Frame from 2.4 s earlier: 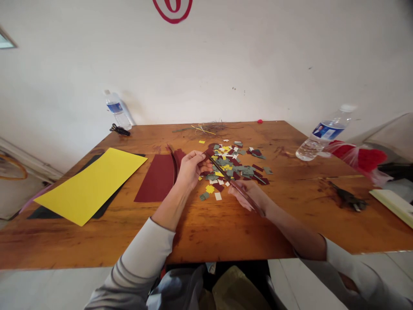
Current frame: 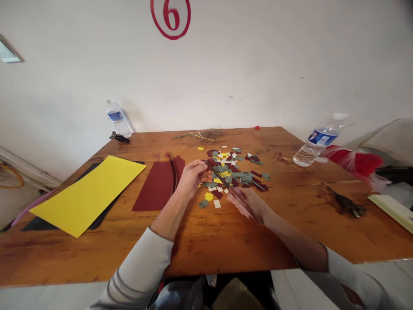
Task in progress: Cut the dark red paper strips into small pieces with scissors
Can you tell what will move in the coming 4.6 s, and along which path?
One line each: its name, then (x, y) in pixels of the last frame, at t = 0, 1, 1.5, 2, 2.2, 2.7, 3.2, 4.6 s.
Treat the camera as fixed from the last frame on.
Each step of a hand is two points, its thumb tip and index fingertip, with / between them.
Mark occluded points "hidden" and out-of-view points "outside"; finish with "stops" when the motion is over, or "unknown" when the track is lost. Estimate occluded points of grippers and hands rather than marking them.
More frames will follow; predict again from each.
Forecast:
left hand: (211, 165)/(205, 167) (193, 174)/(199, 173) (205, 187)/(211, 182) (200, 175)/(205, 174) (206, 178)/(211, 180) (213, 196)/(221, 194) (213, 196)/(220, 196) (205, 162)/(197, 161)
right hand: (221, 195)/(237, 200) (221, 190)/(234, 200) (221, 191)/(234, 198) (222, 189)/(237, 196) (221, 187)/(236, 196) (220, 187)/(236, 195) (220, 190)/(237, 194) unknown

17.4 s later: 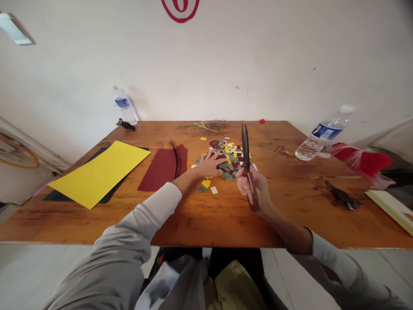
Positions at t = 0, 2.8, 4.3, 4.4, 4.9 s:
scissors: (248, 167) (241, 164) (242, 164) (240, 164) (231, 171)
left hand: (223, 173)/(227, 160) (210, 163)/(215, 162) (206, 161)/(209, 164) (209, 165)/(210, 165) (207, 162)/(207, 162)
right hand: (234, 176)/(238, 178) (235, 163)/(233, 175) (233, 162)/(235, 173) (233, 164)/(233, 175) (225, 172)/(228, 184)

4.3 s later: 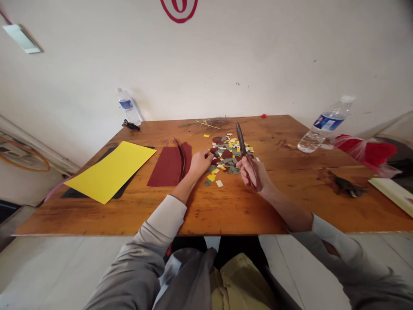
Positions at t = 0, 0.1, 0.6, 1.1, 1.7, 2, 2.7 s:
scissors: (245, 157) (244, 157) (235, 164) (234, 169) stops
small dark red paper strip: (214, 155) (214, 156) (209, 153) (208, 139) (216, 138) stops
left hand: (211, 156)/(214, 160) (213, 161)/(214, 161) (211, 157)/(211, 157) (206, 138)/(201, 140) (215, 138)/(209, 144) stops
right hand: (237, 155)/(239, 166) (237, 157)/(237, 168) (229, 165)/(232, 177) (226, 173)/(236, 183) (225, 177)/(234, 184) stops

